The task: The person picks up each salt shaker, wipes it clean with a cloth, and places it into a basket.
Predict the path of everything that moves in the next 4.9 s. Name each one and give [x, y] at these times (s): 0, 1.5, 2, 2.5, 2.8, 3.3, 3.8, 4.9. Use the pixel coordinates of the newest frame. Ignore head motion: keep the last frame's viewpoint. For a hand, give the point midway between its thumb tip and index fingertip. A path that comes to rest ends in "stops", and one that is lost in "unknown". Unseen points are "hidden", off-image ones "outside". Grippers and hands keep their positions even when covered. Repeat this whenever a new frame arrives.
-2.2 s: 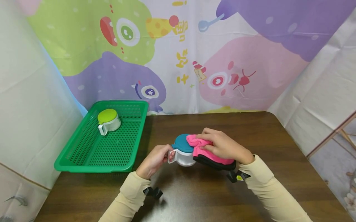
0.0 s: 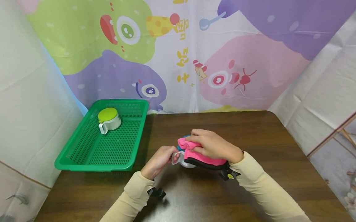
salt shaker with blue lid: [182, 156] [193, 158] [191, 154] [187, 151] [185, 147] [182, 144] [176, 135] [157, 118]
pink cloth with black edge: [202, 155] [211, 147] [215, 147] [215, 147] [215, 148] [219, 149] [222, 146] [232, 145]
left hand: [175, 152] [179, 155] [175, 153] [172, 151] [170, 148] [167, 145] [161, 137] [143, 122]
right hand: [186, 144] [193, 135] [198, 135] [200, 136] [201, 136] [204, 135] [208, 132] [217, 131]

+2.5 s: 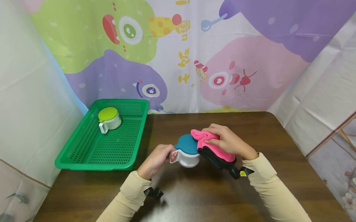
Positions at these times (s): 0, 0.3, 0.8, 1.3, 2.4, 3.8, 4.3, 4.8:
salt shaker with blue lid: [188, 151] [186, 147] [183, 144] [177, 134] [158, 118] [128, 109] [124, 112] [125, 115]
pink cloth with black edge: [215, 147] [215, 148] [220, 149] [223, 146] [232, 145] [241, 149] [244, 151] [245, 152]
left hand: [172, 151] [171, 148] [168, 145] [162, 137] [144, 122] [118, 110] stops
right hand: [200, 136] [201, 136] [205, 135] [208, 132] [217, 131] [226, 135] [228, 136] [230, 137]

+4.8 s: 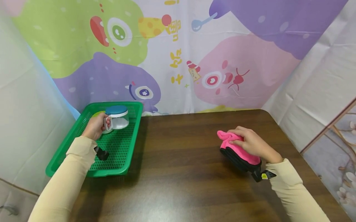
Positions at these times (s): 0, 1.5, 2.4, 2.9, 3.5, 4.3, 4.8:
salt shaker with blue lid: [118, 118] [122, 123] stops
pink cloth with black edge: [240, 152] [241, 155] [242, 158] [241, 161] [241, 163] [240, 165] [236, 163]
left hand: [111, 116] [118, 124] [120, 129] [119, 129] [117, 129] [115, 128] [113, 125]
right hand: [224, 137] [225, 141] [227, 143] [226, 146] [225, 149] [228, 153] [229, 155]

